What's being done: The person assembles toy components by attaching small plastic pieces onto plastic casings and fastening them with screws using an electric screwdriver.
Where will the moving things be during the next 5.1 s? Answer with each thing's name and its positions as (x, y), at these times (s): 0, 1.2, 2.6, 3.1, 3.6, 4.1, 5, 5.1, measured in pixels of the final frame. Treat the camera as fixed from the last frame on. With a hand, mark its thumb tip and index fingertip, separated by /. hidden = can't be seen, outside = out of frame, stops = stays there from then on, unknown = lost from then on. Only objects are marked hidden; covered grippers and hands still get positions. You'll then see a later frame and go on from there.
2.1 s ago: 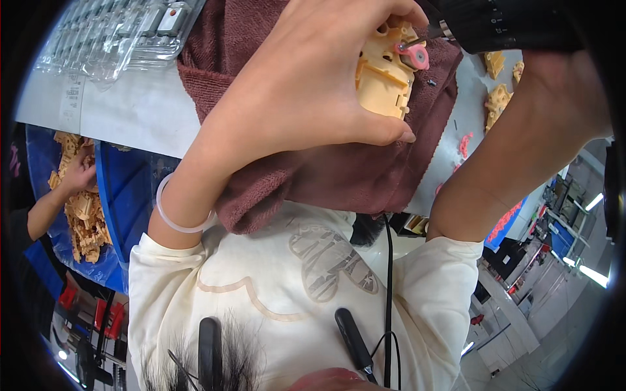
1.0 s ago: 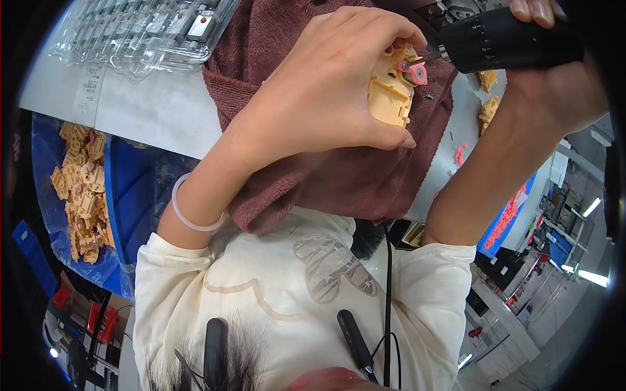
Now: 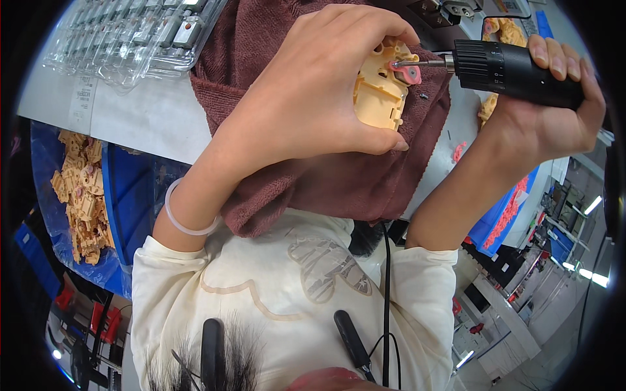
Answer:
black electric screwdriver: (514, 73) (518, 75) (542, 171) (533, 181) (527, 182) (525, 183) (523, 209) (522, 211)
yellow plastic casing with pink piece: (382, 84) (381, 85) (390, 98) (392, 89) (382, 76) (369, 80) stops
left hand: (399, 139)/(407, 31) (401, 137)/(404, 30) (401, 82)/(398, 65) (402, 81)/(387, 69) (382, 74)/(367, 60) (158, 239)/(147, 242) (400, 83)/(413, 70) (375, 86)/(399, 75)
right hand: (578, 90)/(571, 83) (597, 127)/(582, 102) (589, 194)/(589, 173) (574, 196)/(572, 179) (566, 195)/(564, 181) (564, 195)/(562, 178) (556, 216)/(557, 198) (554, 218)/(555, 200)

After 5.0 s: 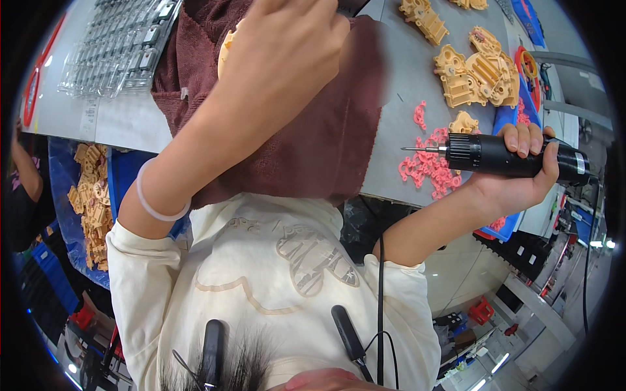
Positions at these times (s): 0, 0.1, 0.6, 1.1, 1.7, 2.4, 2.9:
black electric screwdriver: (509, 156) (508, 159) (475, 124) (267, 107) (380, 105) (506, 106) (519, 129)
maroon towel: (293, 132) (293, 132) (293, 132) (233, 101) (247, 118) (269, 118) (269, 118)
left hand: (304, 52)/(309, 36) (257, 56)/(265, 39) (154, 222)/(154, 200) (219, 161)/(205, 134) (202, 152)/(191, 143) (202, 143)/(215, 112) (162, 137)/(173, 122)
right hand: (553, 151)/(548, 131) (552, 155)/(548, 135) (542, 108)/(526, 80) (299, 51)/(296, 3) (502, 74)/(464, 37) (579, 140)/(519, 51) (586, 177)/(550, 94)

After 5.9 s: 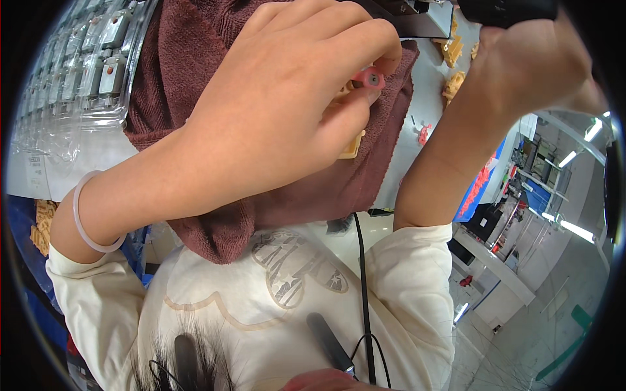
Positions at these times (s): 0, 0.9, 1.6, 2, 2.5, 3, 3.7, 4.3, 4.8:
black electric screwdriver: hidden (515, 87) (512, 99) (513, 110) (507, 109) (507, 101) (536, 29) (520, 10) (570, 96)
yellow plastic casing with pink piece: (352, 108) hidden hidden hidden hidden hidden (352, 57) (352, 81) (352, 104)

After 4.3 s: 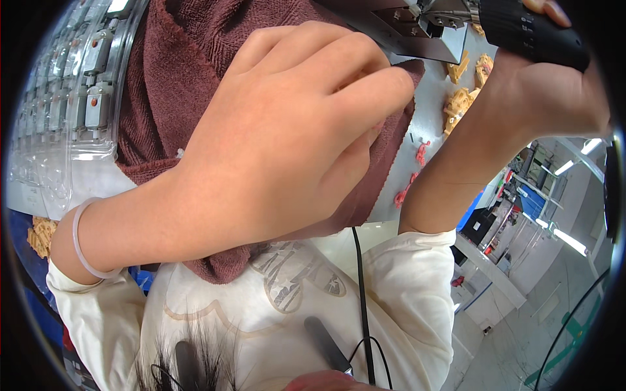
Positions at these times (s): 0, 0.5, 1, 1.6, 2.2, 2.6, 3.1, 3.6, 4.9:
black electric screwdriver: (536, 34) (577, 135) (538, 158) (527, 146) (524, 182) (531, 160) (516, 150) (561, 194) (514, 202)
yellow plastic casing with pink piece: (355, 120) (354, 145) (361, 136) (371, 129) hidden hidden hidden (341, 157) hidden
left hand: (339, 126)/(379, 112) (348, 125)/(381, 106) (349, 124)/(390, 104) (349, 124)/(393, 92) (351, 128)/(386, 94) (353, 129)/(383, 101) (348, 138)/(377, 87) (350, 200)/(402, 83) (91, 250)/(61, 246)
right hand: (589, 98)/(581, 80) (609, 201)/(606, 178) (605, 225)/(601, 190) (609, 198)/(597, 160) (599, 246)/(592, 202) unknown

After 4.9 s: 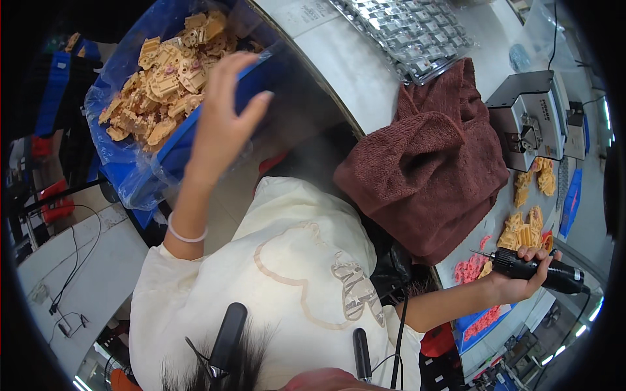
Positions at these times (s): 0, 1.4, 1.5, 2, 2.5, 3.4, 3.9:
black electric screwdriver: (538, 271) (518, 245) (515, 268) (479, 348) (469, 349) (500, 308) (505, 295)
yellow plastic casing with pink piece: hidden hidden (532, 241) (514, 239) (491, 198) (468, 159) (468, 168)
maroon towel: (425, 166) (403, 150) (398, 158) stops
left hand: (265, 94)/(253, 60) (352, 149)/(361, 139) (350, 137)/(363, 124) (509, 256)/(520, 234) (505, 218)/(515, 198) (468, 177)/(492, 142) (464, 199)/(494, 146)
right hand: (546, 262)/(555, 249) (523, 226)/(537, 225) (523, 256)/(534, 257) (490, 342)/(495, 343) (480, 344)/(485, 347) (517, 306)/(526, 294) (529, 305)/(534, 282)

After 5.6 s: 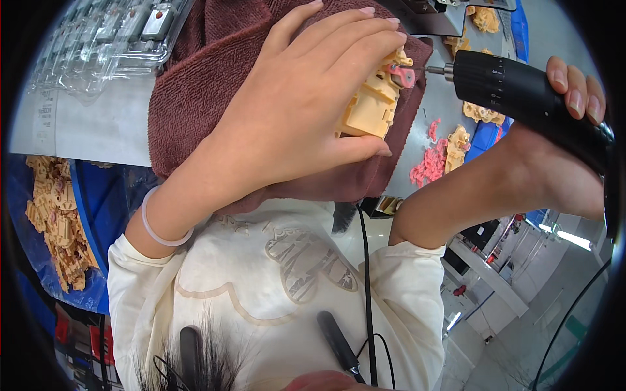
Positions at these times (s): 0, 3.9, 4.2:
yellow plastic casing with pink piece: (374, 96) (360, 97) (360, 91)
left hand: (369, 131)/(403, 43) (392, 143)/(407, 25) (377, 136)/(365, 24)

